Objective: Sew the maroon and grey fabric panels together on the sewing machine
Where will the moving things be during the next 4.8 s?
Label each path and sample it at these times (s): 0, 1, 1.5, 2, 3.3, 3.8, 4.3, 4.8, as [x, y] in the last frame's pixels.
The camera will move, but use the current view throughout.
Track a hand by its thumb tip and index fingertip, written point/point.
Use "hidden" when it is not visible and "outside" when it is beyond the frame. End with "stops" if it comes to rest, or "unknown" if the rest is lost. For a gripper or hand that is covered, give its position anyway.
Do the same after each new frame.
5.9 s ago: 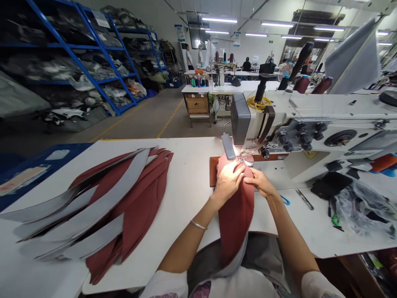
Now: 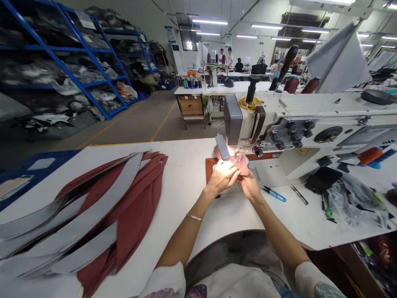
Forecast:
maroon and grey fabric panel: [239, 163] [218, 147] [219, 147] hidden [216, 143] hidden hidden hidden
maroon and grey fabric panel: [105, 204] [105, 204] [105, 204] [107, 214] [236, 225] [236, 217] [234, 213] [236, 207]
left hand: [239, 172]/[239, 171] [234, 165]/[236, 163] [223, 169]/[226, 162] [126, 202]/[116, 202] [237, 179]/[238, 168] [239, 174]/[241, 165] stops
right hand: [237, 172]/[237, 167] [243, 159]/[247, 165] [244, 160]/[248, 164] unknown

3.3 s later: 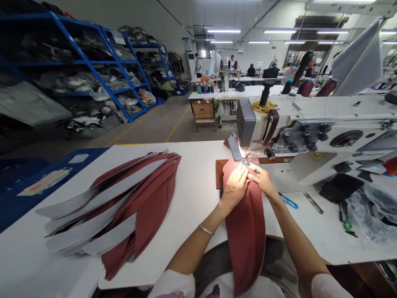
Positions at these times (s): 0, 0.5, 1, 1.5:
maroon and grey fabric panel: [246, 225] [246, 217] [243, 214] [246, 208]

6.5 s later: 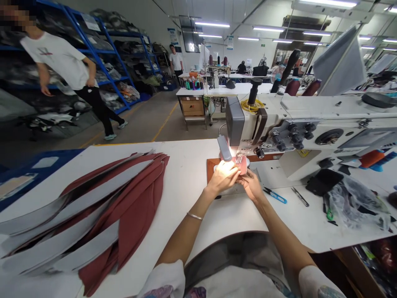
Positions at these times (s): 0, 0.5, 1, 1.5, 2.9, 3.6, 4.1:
maroon and grey fabric panel: [241, 166] [236, 163] [223, 147] [223, 147] hidden hidden hidden
maroon and grey fabric panel: [93, 197] [93, 197] [93, 197] [83, 202] [228, 215] [229, 214] [233, 210]
left hand: [239, 173]/[239, 172] [237, 171]/[240, 168] [236, 166]/[237, 165] [140, 174]/[131, 173] [239, 176]/[242, 167] stops
right hand: [240, 173]/[240, 170] [243, 165]/[247, 167] [243, 162]/[245, 165] [254, 170]/[254, 171] [240, 173]/[236, 170] [240, 186]/[238, 169] [243, 182]/[238, 169]

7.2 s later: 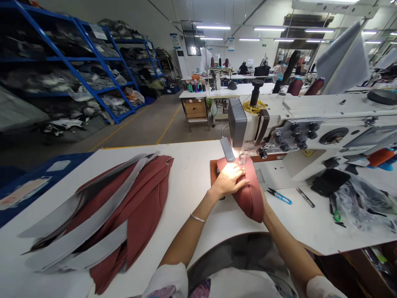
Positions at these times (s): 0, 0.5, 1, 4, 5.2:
maroon and grey fabric panel: [249, 192] [249, 184] [247, 174] [222, 148] hidden
maroon and grey fabric panel: [109, 209] [109, 209] [109, 209] hidden [241, 216]
left hand: [249, 182]/[247, 176] [248, 179]/[247, 176] [243, 174]/[245, 173] unknown

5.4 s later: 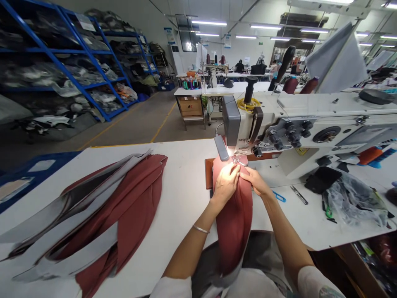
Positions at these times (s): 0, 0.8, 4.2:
maroon and grey fabric panel: [234, 215] [235, 205] [246, 188]
left hand: [239, 174]/[241, 166] [239, 172]/[242, 166] [245, 180]/[241, 176]

